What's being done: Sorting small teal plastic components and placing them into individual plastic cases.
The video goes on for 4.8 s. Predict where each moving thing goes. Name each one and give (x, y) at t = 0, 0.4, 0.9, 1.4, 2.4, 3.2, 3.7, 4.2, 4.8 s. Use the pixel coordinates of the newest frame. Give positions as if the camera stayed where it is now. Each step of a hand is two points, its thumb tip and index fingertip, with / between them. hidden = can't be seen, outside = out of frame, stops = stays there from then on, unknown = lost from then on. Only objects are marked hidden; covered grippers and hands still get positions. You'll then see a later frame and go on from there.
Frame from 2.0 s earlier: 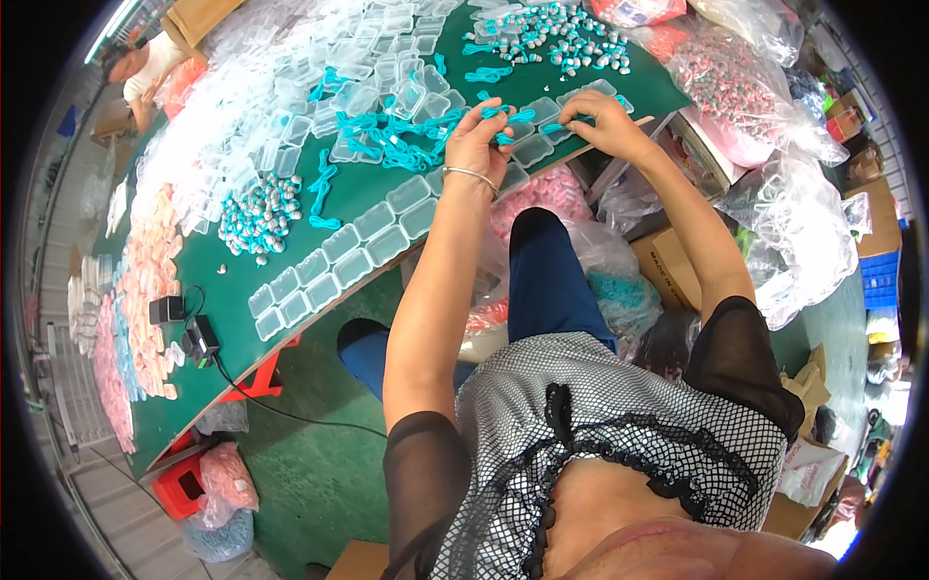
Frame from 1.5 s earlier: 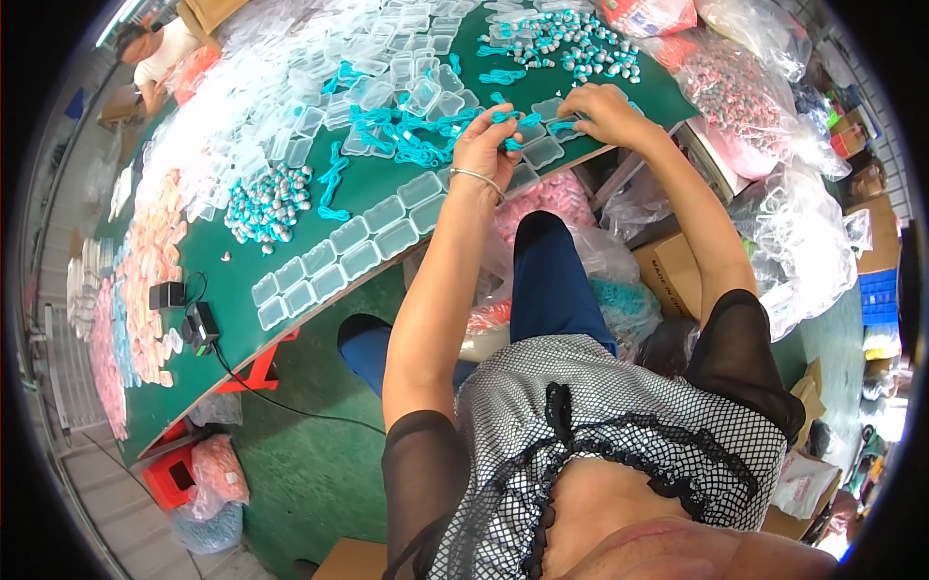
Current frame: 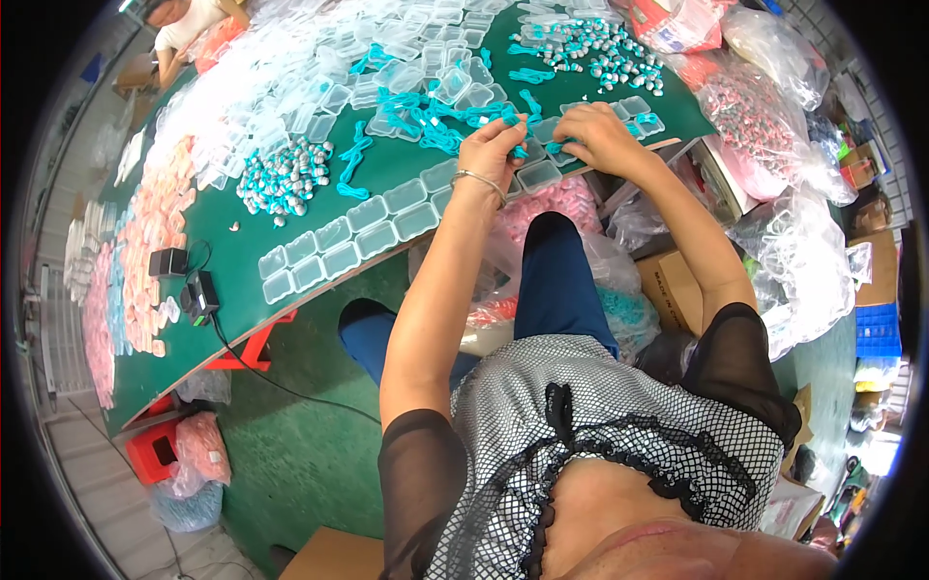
teal cord: (556, 146) hidden hidden hidden hidden hidden hidden hidden (533, 171)
teal cord: hidden (526, 130) (533, 167) hidden hidden (528, 165) stops
teal cord: hidden hidden hidden (500, 153) (502, 183) (489, 175) stops
teal cord: hidden hidden hidden hidden hidden (511, 127) (464, 180) (457, 189) hidden
bunch of teal cords: (515, 136) (512, 129) (492, 149) (483, 158) hidden hidden hidden hidden hidden
bunch of teal cords: hidden hidden hidden hidden hidden (451, 99) (368, 158) (376, 185) (362, 197)
left hand: (524, 125)/(523, 117) (526, 131)/(521, 125) (485, 150)/(480, 123) (493, 154)/(477, 134) (494, 142)/(512, 112) (459, 105)/(461, 92) (351, 153)/(347, 140) (360, 182)/(356, 168) (356, 187)/(351, 179)
right hand: (569, 151)/(561, 138) (538, 141)/(529, 122) (546, 170)/(543, 161) (511, 165)/(504, 147) (516, 175)/(512, 166) (521, 123)/(509, 112) (474, 183)/(466, 172) (460, 190)/(454, 182) (425, 187)/(413, 177)

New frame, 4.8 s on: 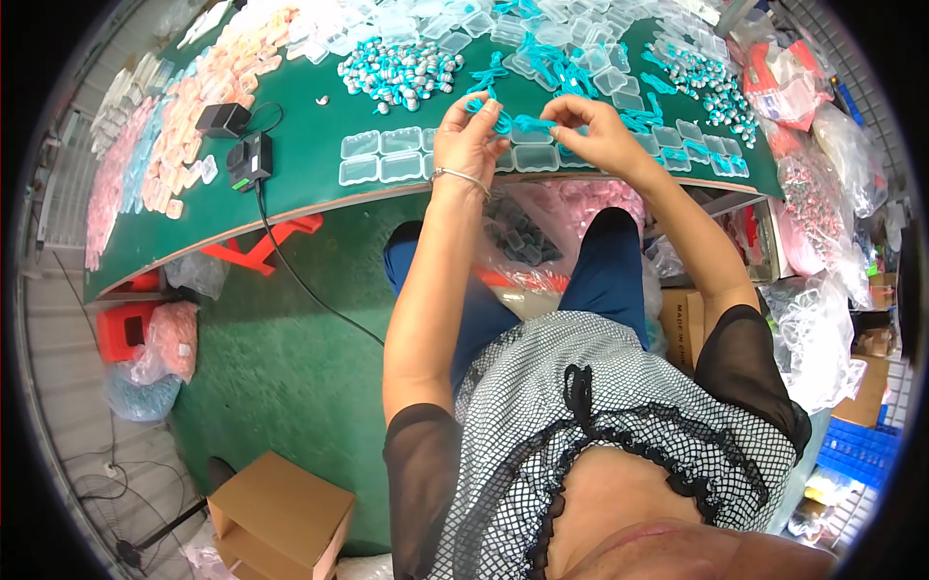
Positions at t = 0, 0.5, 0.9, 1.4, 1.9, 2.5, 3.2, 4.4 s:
teal cord: (533, 123) (527, 151) (490, 153) stops
teal cord: hidden hidden (493, 127) (482, 152) (483, 154) (446, 158) stops
teal cord: hidden hidden hidden (433, 134) (456, 158) (443, 158) hidden (390, 161)
teal cord: hidden hidden hidden hidden hidden (570, 94) (539, 79) (363, 158)
bunch of teal cords: (492, 115) (480, 127) (479, 137) hidden hidden hidden hidden hidden
left hand: (493, 103)/(486, 95) (483, 119)/(477, 106) (491, 130)/(487, 114) (443, 141)/(433, 124) (443, 164)/(446, 152) (441, 161)/(442, 153) (380, 140)/(377, 127) (359, 163)/(357, 151)
right hand: (552, 133)/(544, 119) (542, 156)/(537, 146) (504, 128)/(499, 114) (507, 148)/(502, 147) (506, 149)/(502, 144) (581, 104)/(585, 94) (537, 90)/(540, 74) (406, 161)/(406, 146)

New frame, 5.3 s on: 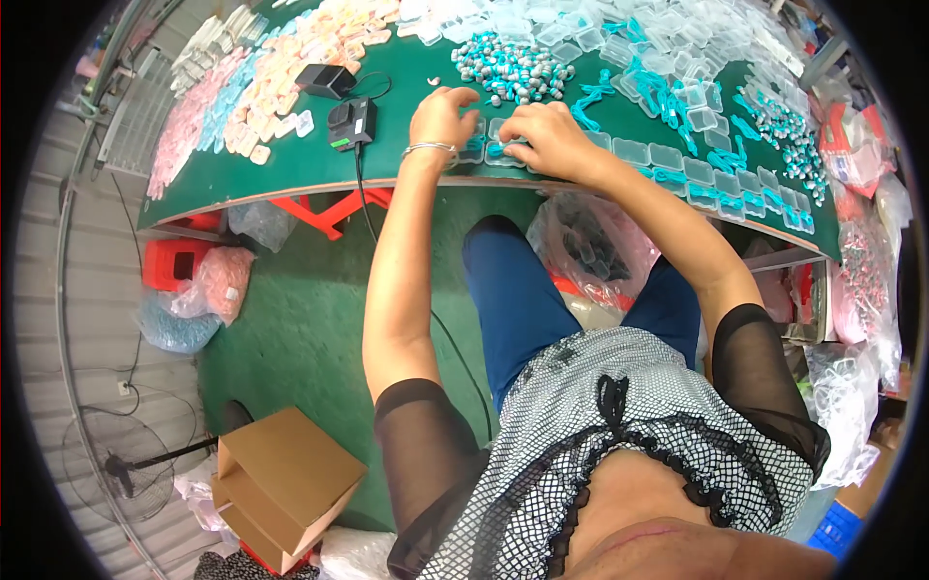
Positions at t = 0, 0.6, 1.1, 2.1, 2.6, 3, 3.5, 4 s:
teal and grey earplug: hidden hidden hidden (415, 158) (444, 158) (451, 151) hidden hidden
teal and grey earplug: hidden hidden hidden (580, 127) (467, 148) (466, 145) hidden hidden
left hand: (476, 116)/(476, 101) (479, 111)/(474, 104) (472, 108)/(468, 100) (441, 154)/(441, 144) (451, 155)/(453, 145) (453, 160)/(449, 145) (500, 94)/(486, 83) (480, 88)/(469, 78)
right hand: (510, 148)/(511, 139) (729, 143)/(729, 139) (776, 151)/(771, 144) (589, 134)/(588, 117) (476, 153)/(473, 146) (475, 149)/(470, 140) (616, 111)/(613, 106) (766, 147)/(765, 141)

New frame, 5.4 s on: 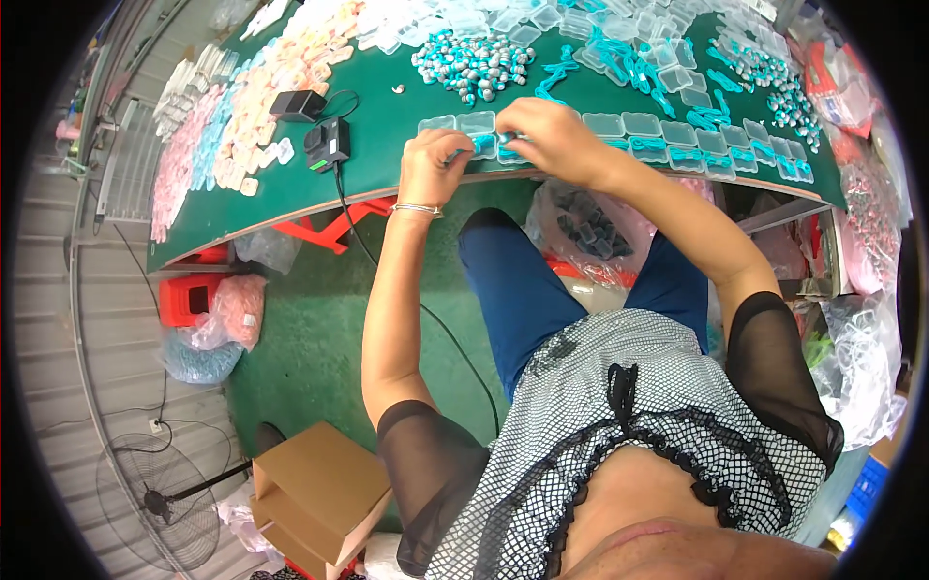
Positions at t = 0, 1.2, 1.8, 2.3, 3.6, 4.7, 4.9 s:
teal and grey earplug: (451, 155) (473, 150) hidden hidden hidden hidden hidden
teal and grey earplug: (504, 139) (486, 147) hidden hidden hidden hidden hidden
left hand: (467, 154)/(469, 147) (467, 122)/(468, 111) (455, 107)/(455, 98) (460, 101)/(454, 88) (497, 164)/(498, 159) stops
right hand: (515, 142)/(506, 125) (505, 136)/(502, 132) (719, 81)/(715, 76) (746, 90)/(743, 81) (518, 158)/(523, 152) (757, 83)/(762, 81) (743, 77)/(747, 77)

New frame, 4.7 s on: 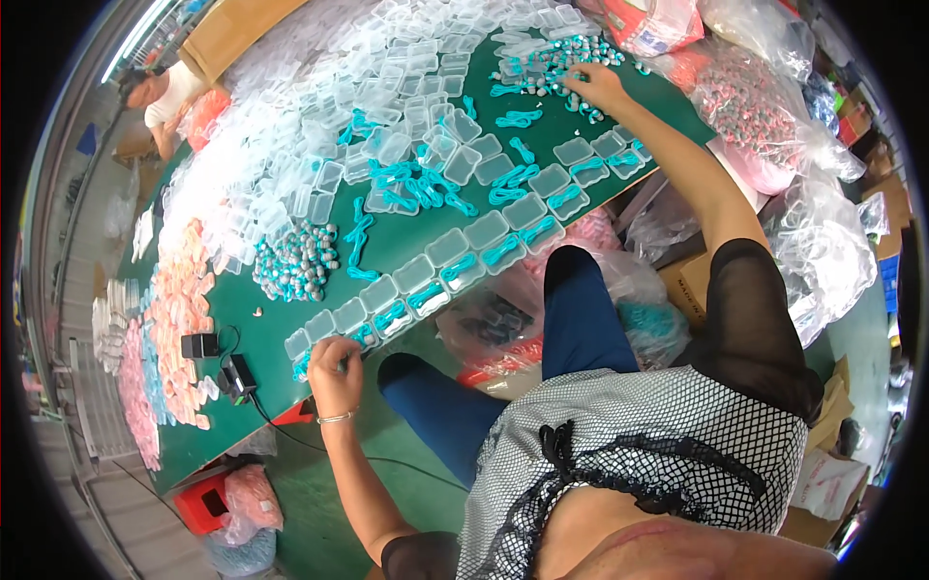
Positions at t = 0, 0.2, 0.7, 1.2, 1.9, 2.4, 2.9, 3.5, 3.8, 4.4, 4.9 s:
teal and grey earplug: hidden hidden hidden hidden (350, 274) (370, 289) (376, 324) (385, 324) stops
teal and grey earplug: hidden hidden (523, 106) (498, 133) (483, 132) (483, 131) (489, 144) (407, 277) (398, 302) (395, 315) (396, 311)
left hand: (352, 353)/(352, 349) (356, 349)/(355, 348) (350, 334)/(344, 326) (317, 289)/(315, 287) (350, 276)/(346, 266) (372, 293)/(367, 283) (380, 320)/(379, 313) (386, 320)/(386, 316) (390, 321)/(382, 310) stops
right hand: (562, 80)/(568, 70) (544, 86)/(551, 79) (519, 110)/(520, 99) (496, 141)/(489, 124) (500, 150)/(489, 143) (499, 145)/(493, 145) (496, 146)/(489, 141) (411, 271)/(401, 267) (402, 297)/(392, 294) (406, 311)/(403, 304) (401, 307)/(397, 299)

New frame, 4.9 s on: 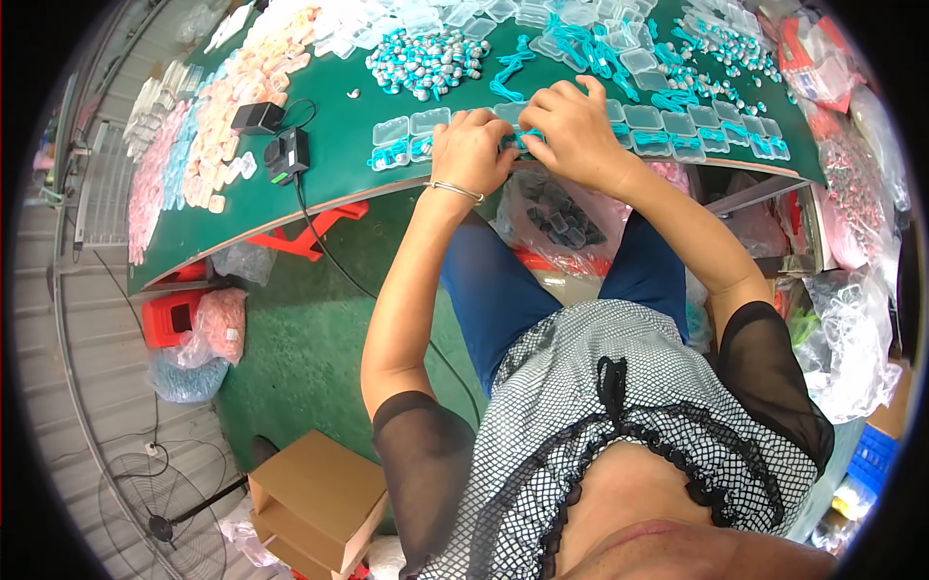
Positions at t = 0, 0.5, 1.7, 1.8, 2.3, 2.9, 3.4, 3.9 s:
teal and grey earplug: hidden hidden (545, 100) (558, 112) (553, 138) stops
teal and grey earplug: hidden hidden (637, 97) (619, 111) (575, 131) (572, 137) stops
left hand: (510, 149)/(506, 135) (471, 73)/(473, 71) (535, 109)/(536, 102) (544, 119)/(547, 113) (556, 141)/(562, 136) (556, 143)/(556, 137) (551, 141)/(552, 135) (525, 106)/(529, 96)
right hand: (531, 138)/(532, 129) (599, 110)/(601, 106) (646, 96)/(637, 89) (628, 110)/(619, 104) (593, 142)/(590, 136) (588, 143)/(586, 136) (583, 141)/(587, 135) (588, 134)/(586, 122)

